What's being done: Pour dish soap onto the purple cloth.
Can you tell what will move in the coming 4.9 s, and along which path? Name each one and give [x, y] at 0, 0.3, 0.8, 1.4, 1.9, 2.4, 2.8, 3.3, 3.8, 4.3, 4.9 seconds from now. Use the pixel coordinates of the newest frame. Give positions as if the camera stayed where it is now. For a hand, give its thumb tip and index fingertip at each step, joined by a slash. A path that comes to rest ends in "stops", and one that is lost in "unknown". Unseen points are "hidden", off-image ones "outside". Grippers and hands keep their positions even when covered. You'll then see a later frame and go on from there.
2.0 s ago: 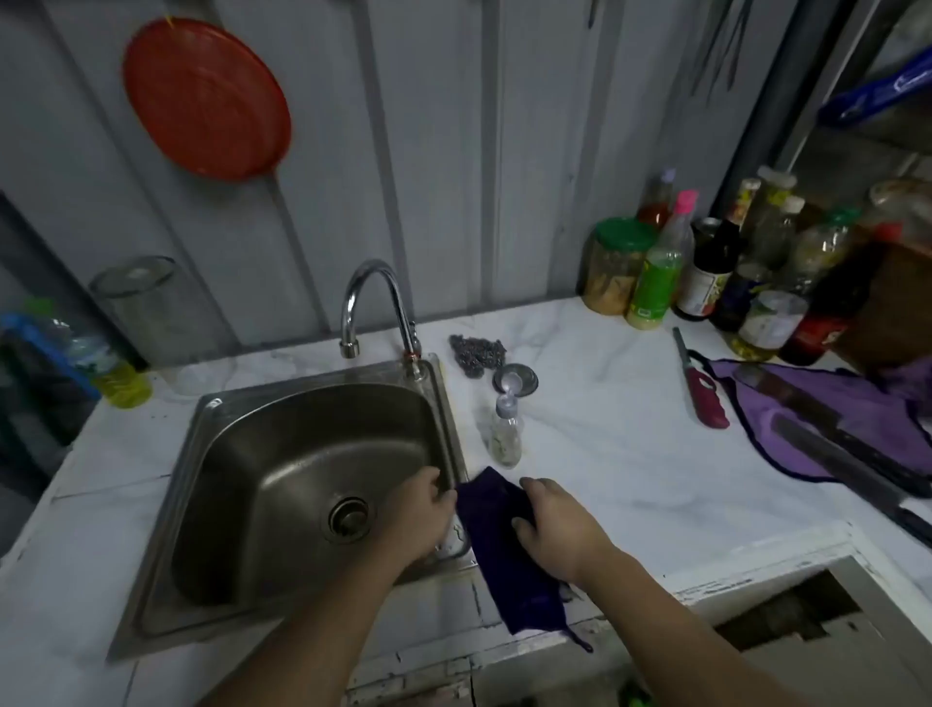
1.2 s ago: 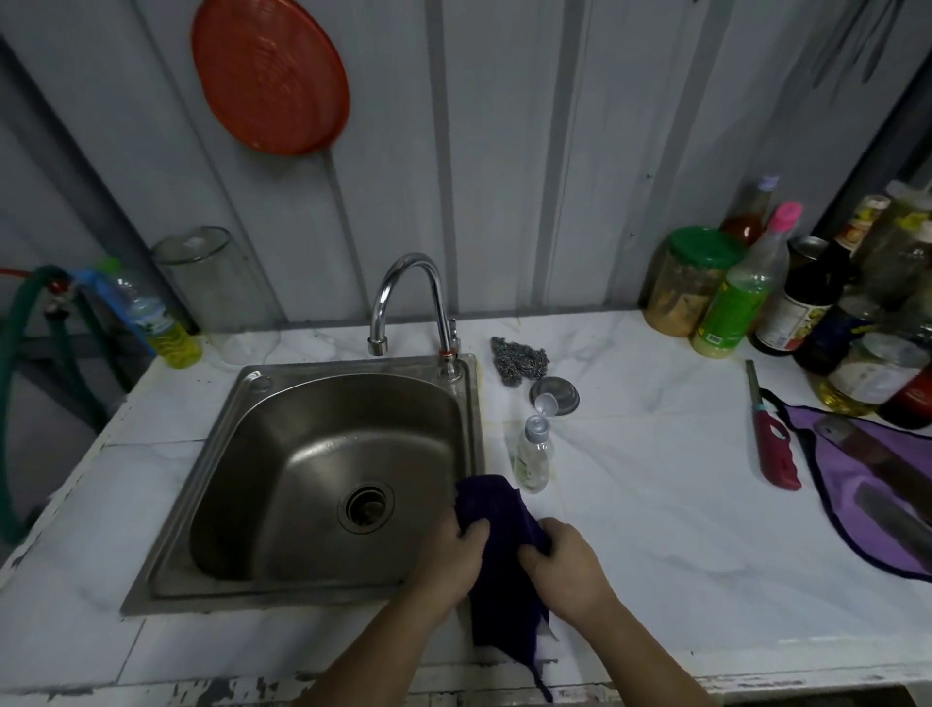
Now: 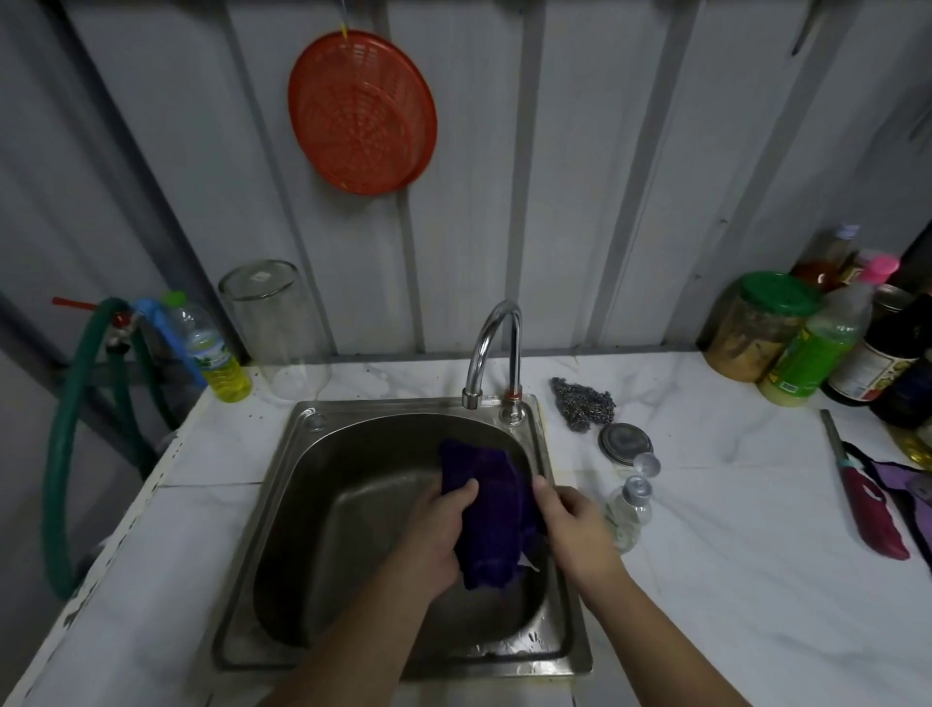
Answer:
dark purple cloth: [491, 513] [501, 498] [500, 499] [504, 501] [502, 501] [500, 504] [499, 504] [500, 505] [497, 506] [493, 510] [463, 512]
small clear dish soap bottle: [628, 515] [628, 515] [623, 506] [566, 408] [549, 405] [548, 404] [548, 406] [549, 407] [610, 477] [633, 528] [619, 527]
left hand: [482, 486]/[481, 478] [495, 476]/[490, 459] [489, 470]/[486, 458] [485, 462]/[493, 468] [478, 464]/[493, 468] [475, 464]/[488, 468] [475, 466]/[489, 467] [475, 466]/[490, 469] [477, 470]/[489, 473] [476, 474]/[488, 477] [447, 446]/[480, 466]
right hand: [533, 480]/[529, 505] [603, 549]/[636, 562] [613, 517]/[626, 517] [587, 427]/[554, 404] [566, 412]/[534, 395] [566, 413]/[534, 394] [568, 421]/[532, 398] [569, 425]/[535, 397] [593, 491]/[609, 478] [618, 544]/[650, 537] [452, 437]/[461, 438]

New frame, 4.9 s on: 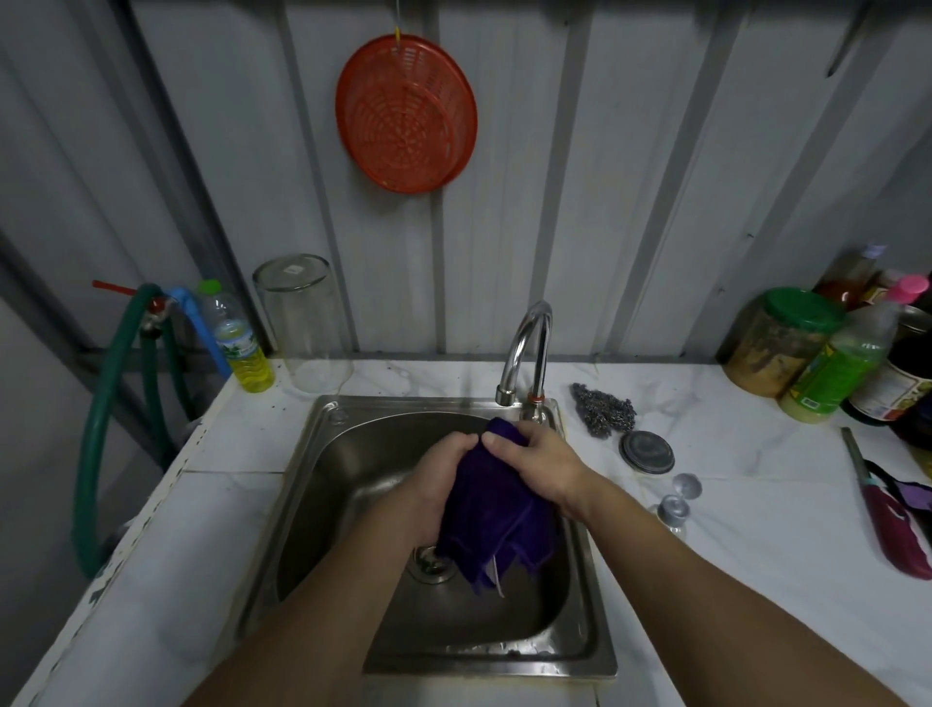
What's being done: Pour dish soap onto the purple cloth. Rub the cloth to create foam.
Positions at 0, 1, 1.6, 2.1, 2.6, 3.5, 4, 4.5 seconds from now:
dark purple cloth: [494, 507] [458, 482] [451, 480] [462, 484] [471, 512] [427, 463] [435, 461] [425, 468]
left hand: [480, 441]/[511, 462] [442, 423]/[461, 441] [435, 418]/[456, 439] [440, 421]/[459, 436] [456, 442]/[478, 456] [419, 425]/[451, 456] [441, 439]/[444, 455] [430, 441]/[433, 461]
right hand: [485, 432]/[491, 435] [476, 420]/[455, 456] [463, 416]/[454, 455] [482, 411]/[463, 448] [475, 415]/[466, 454] [422, 464]/[431, 505] [446, 446]/[439, 484] [437, 448]/[431, 486]

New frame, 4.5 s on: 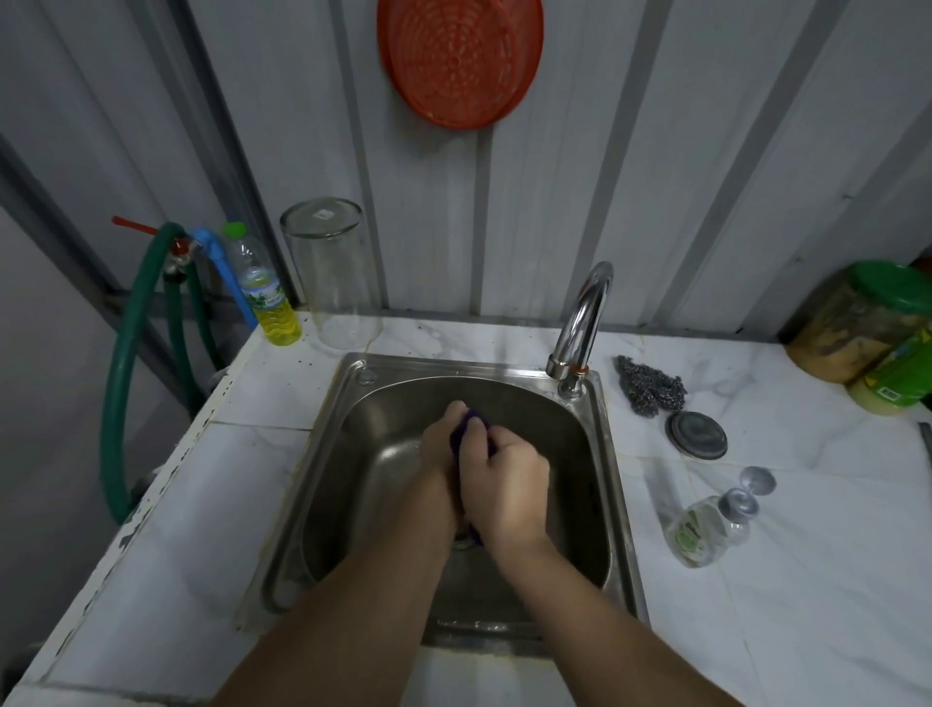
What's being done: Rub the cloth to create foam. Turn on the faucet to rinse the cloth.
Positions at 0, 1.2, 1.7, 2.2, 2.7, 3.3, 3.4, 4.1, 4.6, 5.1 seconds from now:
dark purple cloth: [463, 440] [496, 459] [495, 477] [516, 447] [506, 475] [515, 464] [512, 466] [533, 469] [546, 463] [546, 428]
chrome faucet lever: hidden hidden hidden hidden hidden hidden hidden hidden [598, 372] [601, 335]
left hand: [467, 410]/[471, 432] [494, 408]/[506, 423] [492, 423]/[506, 437] [462, 436]/[499, 467] [516, 429]/[524, 443] [513, 418]/[518, 426] [510, 410]/[515, 421] [513, 412]/[537, 432] [544, 450]/[552, 442] [543, 409]/[550, 403]
right hand: [480, 421]/[469, 460] [521, 381]/[503, 415] [518, 391]/[501, 430] [515, 385]/[509, 402] [516, 406]/[515, 446] [541, 408]/[523, 435] [543, 411]/[524, 442] [562, 399]/[539, 433] [594, 379]/[587, 391] [595, 325]/[582, 326]

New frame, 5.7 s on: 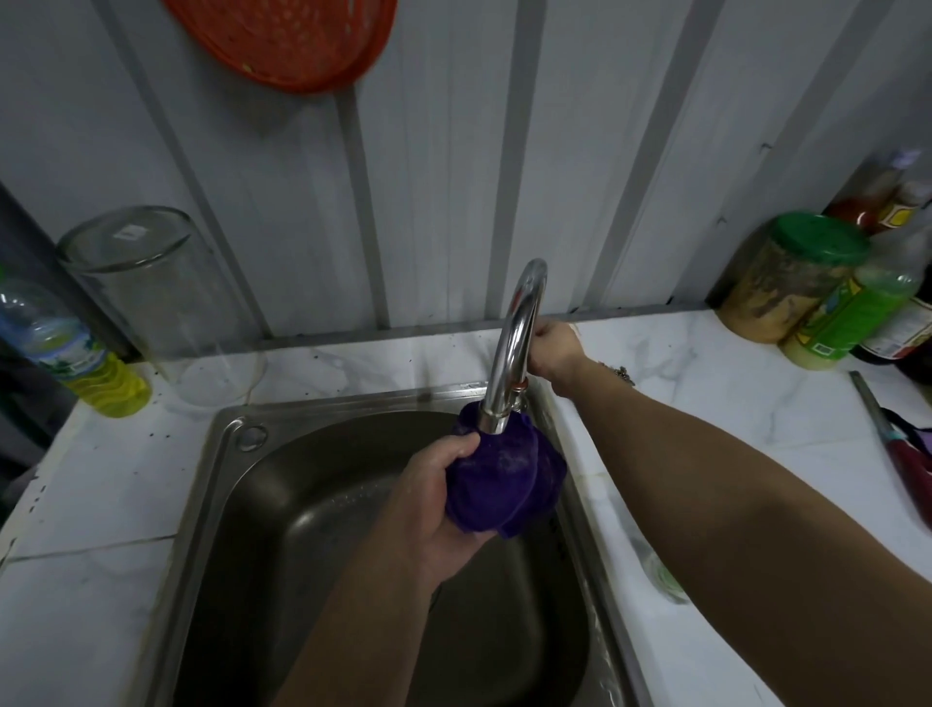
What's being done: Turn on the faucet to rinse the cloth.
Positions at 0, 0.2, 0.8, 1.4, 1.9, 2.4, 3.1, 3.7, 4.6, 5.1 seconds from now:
dark purple cloth: [504, 472] [507, 470] [497, 470] [486, 479] [486, 487] [480, 484] [476, 525] [484, 494] [482, 524] [481, 501]
left hand: [488, 445]/[510, 431] [488, 444]/[509, 429] [477, 444]/[497, 431] [472, 451]/[489, 433] [476, 464]/[483, 446] [437, 455]/[449, 464] [423, 449]/[453, 476] [451, 464]/[459, 466] [462, 498]/[472, 500] [464, 463]/[495, 479]
right hand: [518, 338]/[512, 349] [521, 335]/[516, 349] [531, 343]/[524, 350] [531, 348]/[522, 358] [549, 353]/[543, 374] [506, 430]/[501, 429] [468, 457]/[468, 473] [451, 503]/[458, 482] [503, 442]/[502, 463] [461, 458]/[464, 494]

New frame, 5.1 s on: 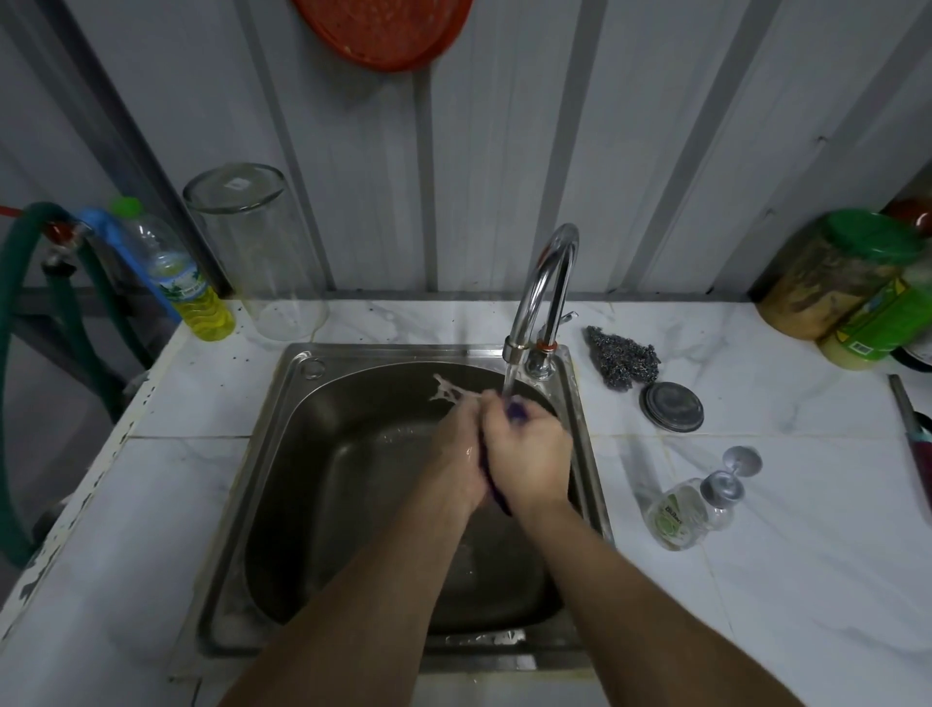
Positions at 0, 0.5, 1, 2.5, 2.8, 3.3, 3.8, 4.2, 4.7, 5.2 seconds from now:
dark purple cloth: [502, 431] [492, 441] [504, 458] [503, 404] [495, 445] [505, 398] [497, 428] [490, 422] [494, 434] [490, 434]
left hand: [492, 402]/[516, 415] [485, 369]/[490, 395] [494, 406]/[506, 417] [484, 398]/[514, 414] [482, 393]/[507, 403] [502, 381]/[528, 403] [458, 405]/[478, 409] [469, 411]/[496, 425] [448, 413]/[461, 430] [484, 412]/[493, 402]
right hand: [489, 391]/[489, 424] [502, 401]/[495, 420] [525, 377]/[521, 413] [480, 385]/[484, 410] [519, 386]/[502, 415] [498, 371]/[497, 405] [536, 356]/[516, 377] [467, 418]/[468, 447] [522, 349]/[514, 388] [520, 401]/[516, 399]

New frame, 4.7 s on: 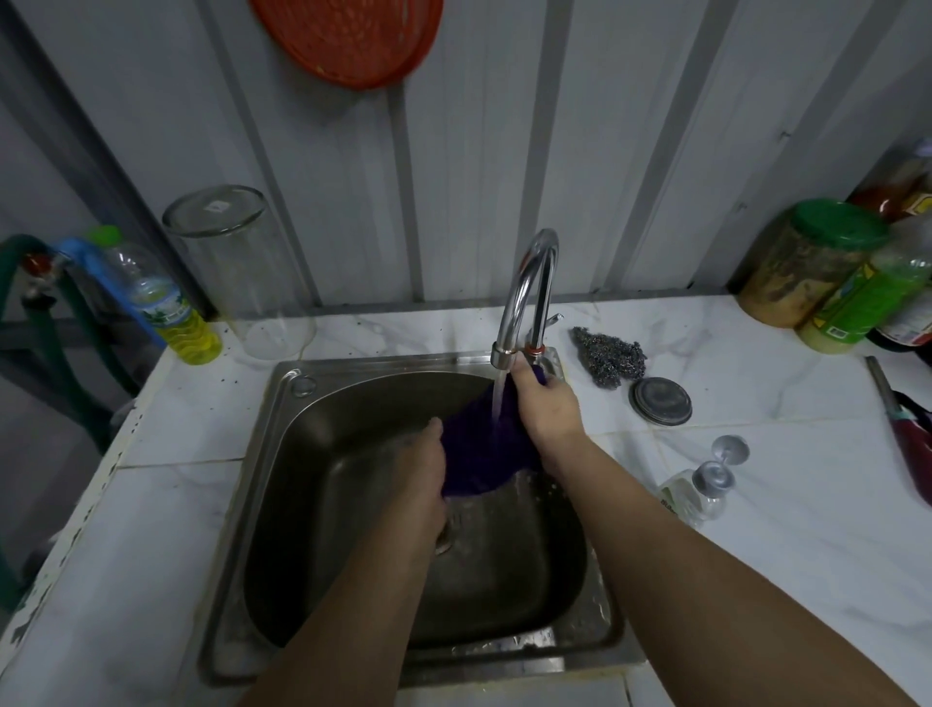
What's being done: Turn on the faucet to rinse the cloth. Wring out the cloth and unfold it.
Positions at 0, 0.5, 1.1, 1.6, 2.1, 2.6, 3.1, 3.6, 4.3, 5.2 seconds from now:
dark purple cloth: [488, 440] [484, 440] [494, 442] [485, 466] [489, 440] [497, 462] [480, 438] [509, 457] [515, 467] [518, 430]
left hand: [441, 422]/[455, 438] [476, 418]/[485, 408] [465, 391]/[503, 408] [485, 410]/[500, 418] [472, 390]/[481, 403] [491, 399]/[507, 406] [451, 374]/[474, 398] [484, 423]/[505, 430] [519, 461]/[510, 444] [517, 411]/[514, 400]
right hand: [510, 354]/[505, 393] [511, 405]/[508, 404] [499, 382]/[498, 397] [484, 387]/[483, 422] [487, 414]/[481, 418] [492, 369]/[486, 407] [476, 396]/[467, 426] [520, 372]/[515, 407] [562, 344]/[549, 356] [561, 276]/[551, 308]

